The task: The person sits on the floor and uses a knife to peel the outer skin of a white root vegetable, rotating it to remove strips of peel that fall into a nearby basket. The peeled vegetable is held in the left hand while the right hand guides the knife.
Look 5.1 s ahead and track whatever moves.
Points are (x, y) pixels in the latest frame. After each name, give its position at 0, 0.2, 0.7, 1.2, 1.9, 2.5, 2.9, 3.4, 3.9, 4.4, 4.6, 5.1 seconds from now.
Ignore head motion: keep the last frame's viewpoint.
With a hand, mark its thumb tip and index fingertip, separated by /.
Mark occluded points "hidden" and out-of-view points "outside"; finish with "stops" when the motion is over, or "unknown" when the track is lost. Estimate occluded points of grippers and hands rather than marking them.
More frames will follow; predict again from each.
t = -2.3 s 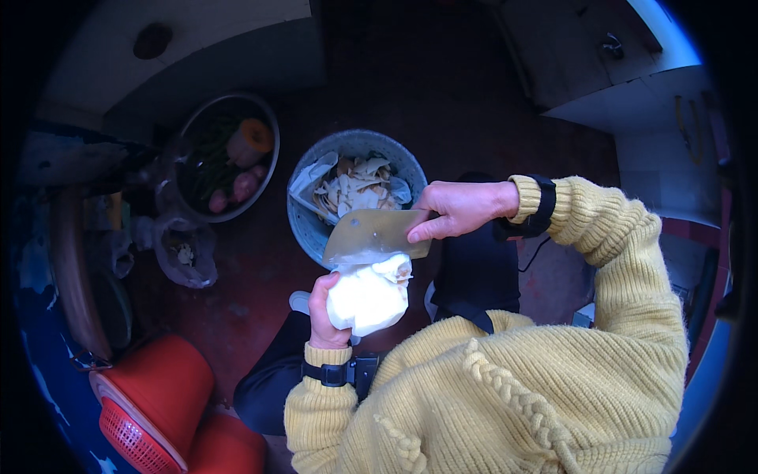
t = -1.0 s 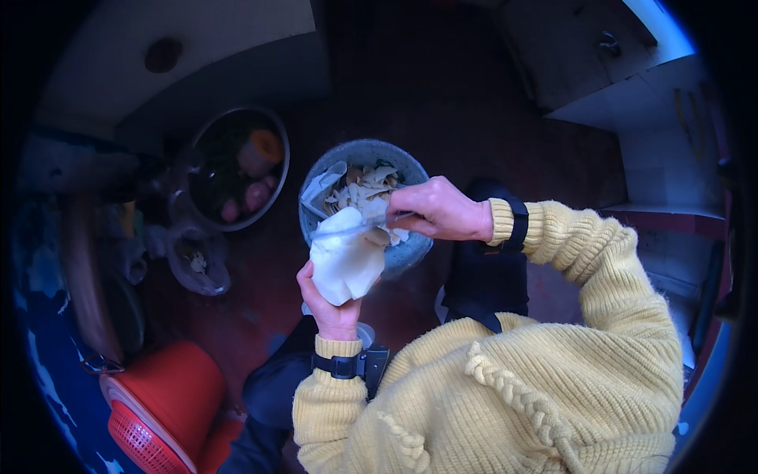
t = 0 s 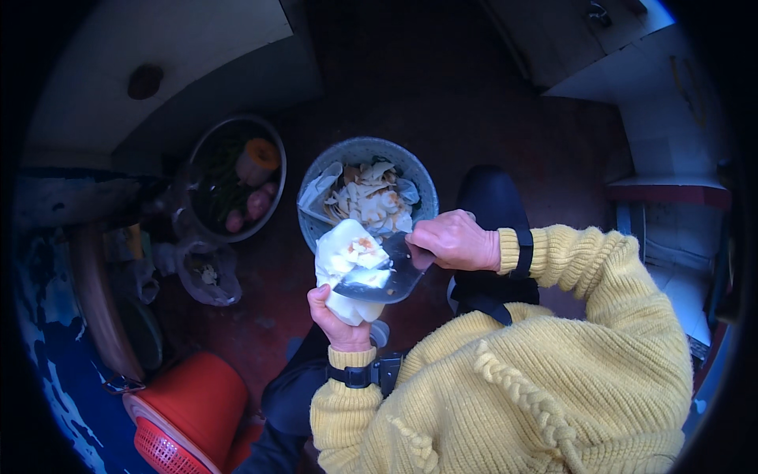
white root vegetable: (351, 268) (355, 275) (353, 272) (362, 274) (392, 305) (389, 304) (393, 307) (372, 275) (355, 272) (344, 267) (346, 268) (350, 277)
metal cleaver knife: (381, 271) (366, 237) (377, 226) (383, 197) (403, 244) (389, 239) (390, 250) (357, 230) (368, 237) (389, 315) (389, 309) (370, 267)
left hand: (322, 287)/(337, 248) (318, 283)/(332, 248) (322, 285)/(337, 250) (326, 285)/(345, 252) (353, 291)/(386, 266) (349, 284)/(383, 266) (355, 279)/(382, 262) (335, 265)/(362, 247) (322, 285)/(332, 250) (316, 292)/(336, 244) (318, 294)/(336, 247) (322, 294)/(327, 255)
right hand: (417, 250)/(419, 245) (409, 251)/(413, 246) (413, 242)/(413, 234) (418, 221)/(414, 218) (435, 246)/(438, 243) (418, 244)/(446, 252) (416, 252)/(439, 263) (394, 237)/(388, 229) (413, 236)/(417, 227) (426, 275)/(421, 270) (421, 273)/(422, 270) (415, 260)/(418, 255)

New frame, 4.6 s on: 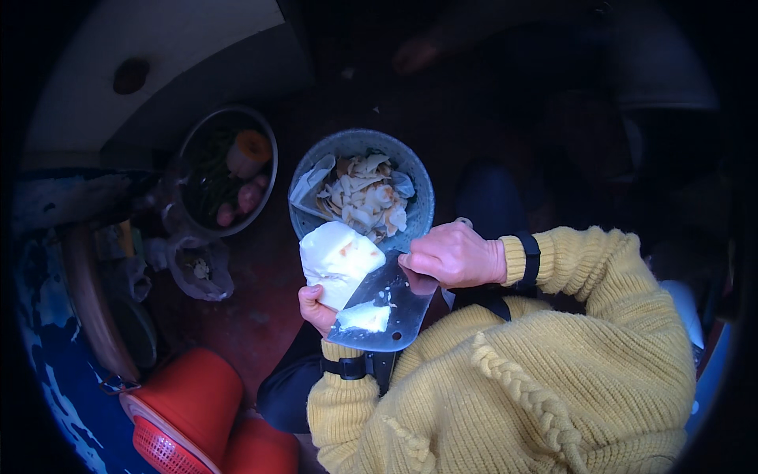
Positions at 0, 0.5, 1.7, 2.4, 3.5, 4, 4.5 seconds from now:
white root vegetable: (339, 262) (343, 270) (361, 270) (334, 269) stops
metal cleaver knife: (384, 303) (364, 261) (367, 263) (384, 309) (376, 220) (371, 282) (373, 215)
left hand: (312, 288)/(329, 241) (315, 288)/(320, 249) (333, 284)/(346, 254) (316, 299)/(328, 253) (312, 298)/(312, 253) (325, 298)/(327, 264) (313, 292)/(320, 251)
right hand: (415, 267)/(416, 264) (408, 254)/(411, 248) (405, 258)/(408, 251) (416, 276)/(415, 273) (405, 246)/(406, 236) (404, 267)/(409, 261) (405, 242)/(398, 227)

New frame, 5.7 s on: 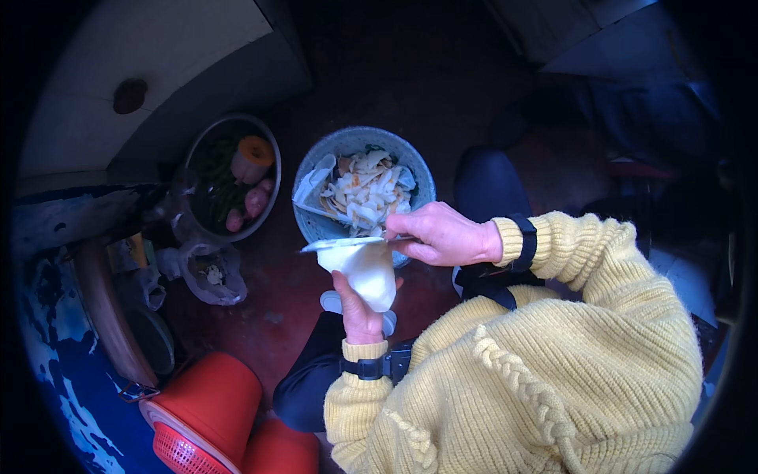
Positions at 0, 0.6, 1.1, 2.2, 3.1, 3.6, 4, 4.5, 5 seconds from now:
white root vegetable: (361, 270) (340, 264) (338, 267) (334, 257) (333, 258) (332, 255) (345, 266) (343, 251) (352, 258)
metal cleaver knife: (351, 243) (372, 301) (369, 268) (355, 301) (355, 301) (347, 275) (361, 248) (347, 263) (355, 206)
left hand: (330, 272)/(356, 250) (323, 281)/(355, 253) (326, 291)/(341, 257) (358, 286)/(350, 263) (356, 279)/(349, 256) (346, 265)/(348, 245) (323, 276)/(340, 247) (327, 271)/(346, 242) (328, 278)/(345, 245)
right hand: (397, 251)/(398, 239) (412, 273)/(408, 266) (407, 261)/(410, 248) (390, 280)/(389, 269) (392, 280)/(389, 268) (393, 265)/(394, 253) (404, 248)/(403, 237) (397, 259)/(393, 244) (396, 230)/(396, 222)

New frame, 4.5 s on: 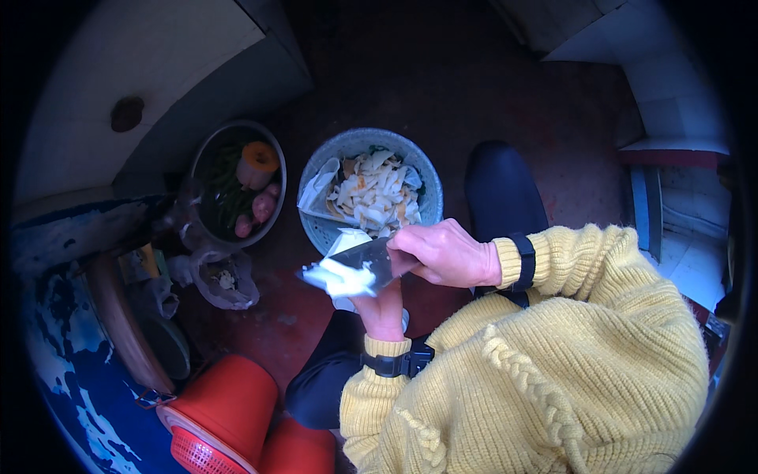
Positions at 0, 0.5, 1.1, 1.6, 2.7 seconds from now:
white root vegetable: (352, 255) (362, 262) (380, 271) (397, 275) (367, 266)
metal cleaver knife: (355, 269) (361, 211) (362, 207) (366, 230) (397, 295)
left hand: (337, 276)/(355, 246) (337, 283)/(354, 249) (342, 274)/(371, 243) (363, 294)/(387, 251) (382, 279)/(389, 248)
right hand: (405, 263)/(400, 248) (403, 234)/(403, 225) (399, 233)/(395, 227) (399, 247)/(399, 235) (424, 257)/(420, 252)

